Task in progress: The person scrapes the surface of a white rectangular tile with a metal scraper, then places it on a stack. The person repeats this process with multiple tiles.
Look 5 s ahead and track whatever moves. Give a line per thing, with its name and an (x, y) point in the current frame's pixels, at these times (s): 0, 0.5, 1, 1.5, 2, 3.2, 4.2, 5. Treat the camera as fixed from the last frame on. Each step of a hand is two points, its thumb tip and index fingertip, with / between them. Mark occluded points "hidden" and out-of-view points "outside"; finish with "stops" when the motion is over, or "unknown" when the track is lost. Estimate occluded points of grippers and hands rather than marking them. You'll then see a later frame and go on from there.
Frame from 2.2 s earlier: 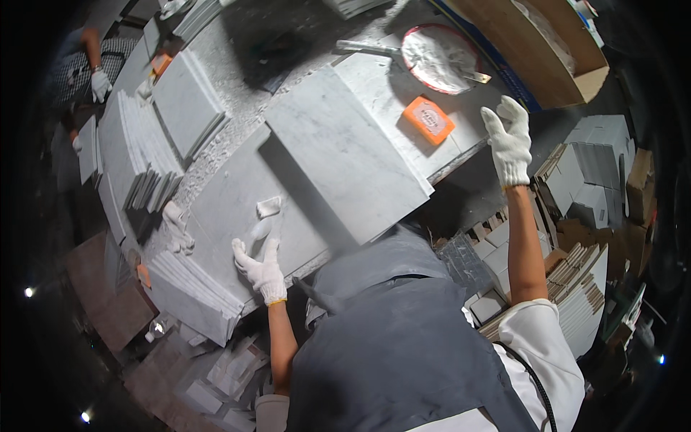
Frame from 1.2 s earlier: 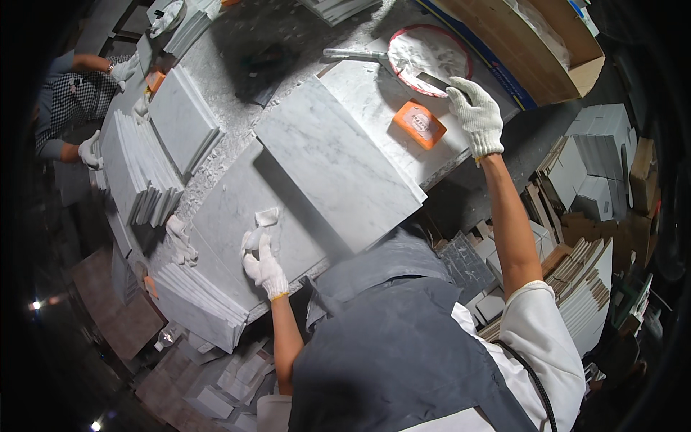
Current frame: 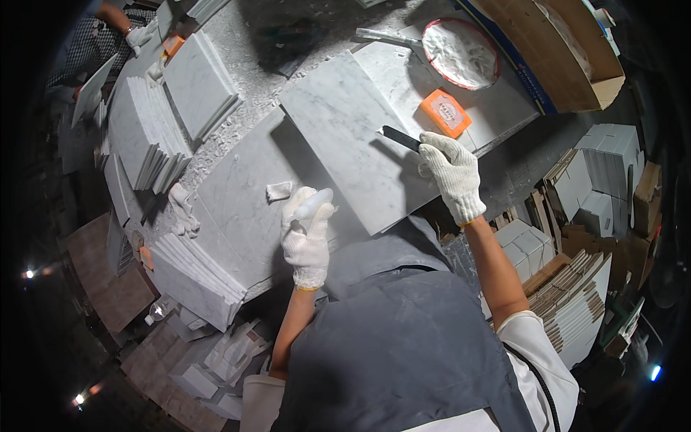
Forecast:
metal scraper blade: (402, 138) (405, 133) (395, 131) (370, 131) (365, 119) (418, 129) (409, 133) (410, 132)
small translucent squeeze bottle: (313, 204) (310, 209) (335, 204) (334, 207) (342, 197) (326, 157) (348, 142) (348, 141)
left hand: (327, 208)/(306, 193) (326, 214)/(305, 196) (348, 210)/(337, 195) (346, 211)/(335, 197) (355, 204)/(348, 187) (332, 168)/(318, 145) (337, 155)/(334, 132) (335, 151)/(332, 138)
right hand: (423, 145)/(422, 138) (425, 149)/(431, 130) (417, 138)/(413, 135) (393, 132)/(397, 133) (385, 116)/(391, 120) (424, 154)/(429, 138) (415, 156)/(421, 142) (415, 156)/(421, 142)

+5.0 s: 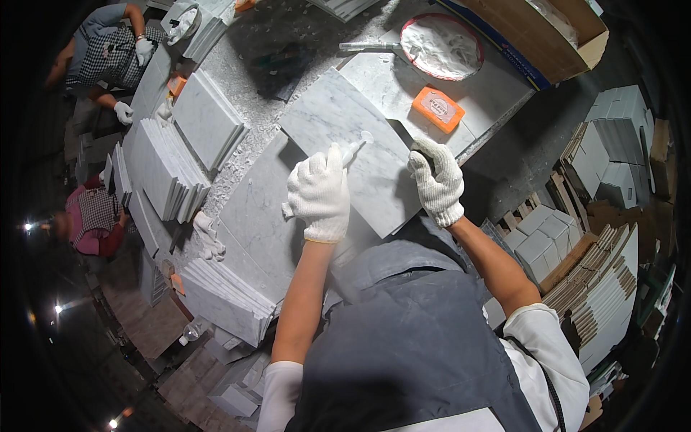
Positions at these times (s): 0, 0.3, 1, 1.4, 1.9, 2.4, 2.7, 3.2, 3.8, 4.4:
metal scraper blade: (404, 134) (404, 134) (407, 131) (424, 124) (428, 114) (427, 115) (428, 113) (432, 112) (445, 107) (449, 106)
small translucent squeeze bottle: (350, 152) (350, 152) (344, 162) (300, 172) (297, 170) (289, 187) stops
left hand: (338, 164)/(332, 152) (337, 164)/(332, 148) (338, 171)/(325, 158) (314, 179)/(299, 171) (315, 176)/(297, 167) (306, 205)/(278, 200) (383, 204)/(361, 179) (398, 206)/(395, 174) (404, 211)/(399, 178) (402, 215)/(395, 181)
right hand: (413, 156)/(417, 142) (413, 156)/(417, 142) (420, 154)/(423, 139) (432, 147)/(436, 132) (435, 136)/(439, 118) (436, 134)/(440, 115) (439, 131)/(442, 111) (441, 128)/(445, 109) (452, 124)/(461, 108) (455, 127)/(465, 109)

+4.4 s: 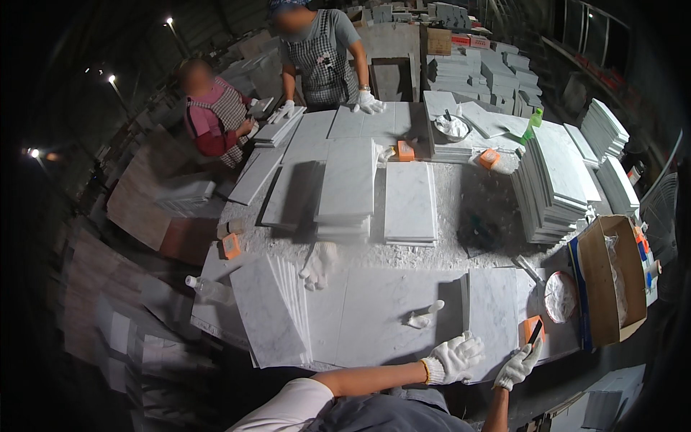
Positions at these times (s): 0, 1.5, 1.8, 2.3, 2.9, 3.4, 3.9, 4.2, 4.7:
metal scraper blade: (536, 333) (535, 341) (541, 338) (539, 335) (507, 314) (501, 309) (494, 306) (492, 312) (488, 314)
left hand: (468, 377)/(481, 355) (479, 336)/(484, 312) (479, 331)/(483, 304) (474, 361)/(497, 343) (484, 338)/(487, 312) (478, 353)/(483, 332) stops
right hand: (530, 346)/(541, 339) (533, 354)/(534, 346) (537, 352)/(540, 340) (535, 345)/(530, 341) (514, 332)/(515, 318) (512, 327)/(505, 315) (510, 323)/(499, 313) (500, 332)/(497, 317) (507, 328)/(498, 316)

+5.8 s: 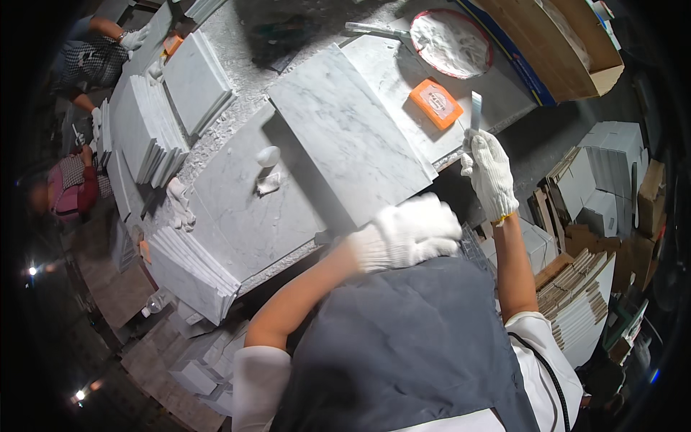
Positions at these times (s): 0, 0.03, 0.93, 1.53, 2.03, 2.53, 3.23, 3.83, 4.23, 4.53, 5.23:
metal scraper blade: (476, 111) (473, 110) (430, 114) (373, 113) (361, 110) (358, 124) (461, 64) stops
small folded white sanding pad: (269, 184) (269, 184) (269, 184) (269, 184) (269, 184) (269, 184) (266, 182) (304, 187) (378, 191) (397, 121) hidden
left hand: (450, 238)/(450, 214) (444, 230)/(443, 206) (371, 200)/(365, 188) (348, 199)/(339, 187) (342, 203)/(334, 192) (317, 209)/(305, 197) (267, 196)/(267, 196) (303, 210)/(302, 201) (348, 205)/(350, 192) (390, 206)/(376, 183) (359, 183)/(368, 174)
right hand: (474, 138)/(464, 132) (473, 136)/(464, 130) (442, 137)/(441, 121) (401, 136)/(391, 116) (387, 134)/(375, 121) (386, 137)/(374, 123) (470, 65)/(470, 59) (393, 178)/(382, 142) (395, 183)/(384, 170) (417, 133)/(412, 116) (377, 123)/(371, 117)

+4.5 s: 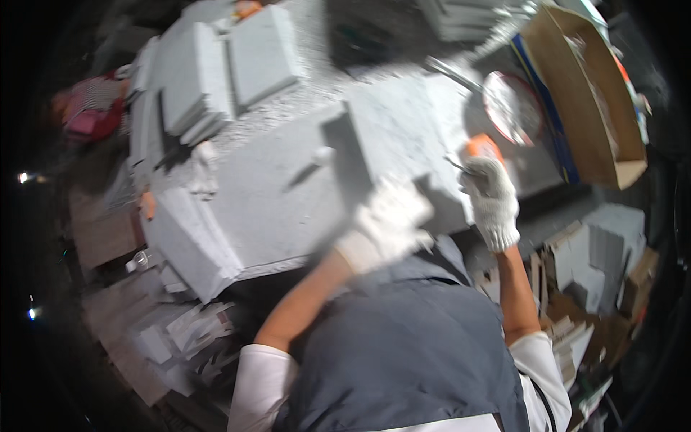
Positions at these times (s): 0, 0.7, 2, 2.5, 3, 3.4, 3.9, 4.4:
small folded white sanding pad: (458, 164) hidden (426, 179) (418, 140) (356, 192) hidden hidden hidden
left hand: (426, 236)/(419, 212) (406, 209)/(414, 202) (408, 246)/(410, 229) (401, 243)/(404, 230) (331, 218)/(333, 209) (336, 213)/(335, 202) (380, 218)/(369, 209) (375, 200)/(375, 204)
right hand: (467, 179)/(469, 164) (432, 159)/(429, 151) (433, 196)/(432, 184) (439, 159)/(429, 147) (369, 220)/(358, 202) (420, 216)/(411, 202) (446, 206)/(459, 181) (439, 216)/(452, 196)

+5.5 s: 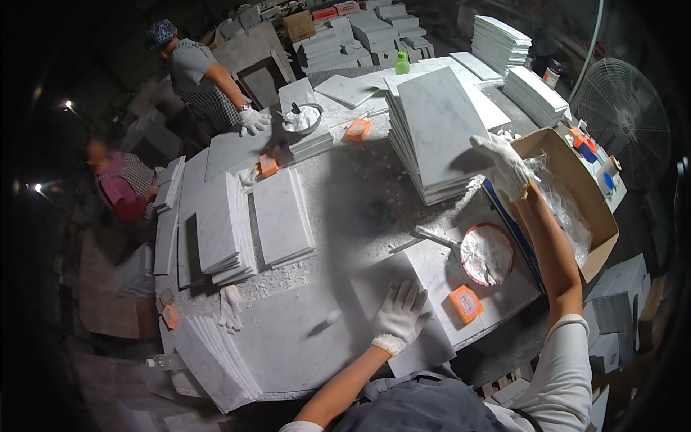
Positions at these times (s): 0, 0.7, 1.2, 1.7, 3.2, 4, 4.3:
white rectangular marble tile: (443, 124) (436, 104) (427, 111) (427, 111) hidden hidden hidden
left hand: (429, 314)/(424, 292) (408, 300)/(417, 285) (420, 311)/(421, 291) (420, 303)/(417, 281) (411, 330)/(408, 299) (359, 359)/(359, 343) (380, 360)/(370, 348)
right hand: (473, 139)/(466, 140) (466, 109)/(474, 104) (412, 248)/(402, 230) (456, 324)/(454, 315) (482, 335)/(480, 328) (462, 340)/(469, 326) (440, 346)/(447, 332)

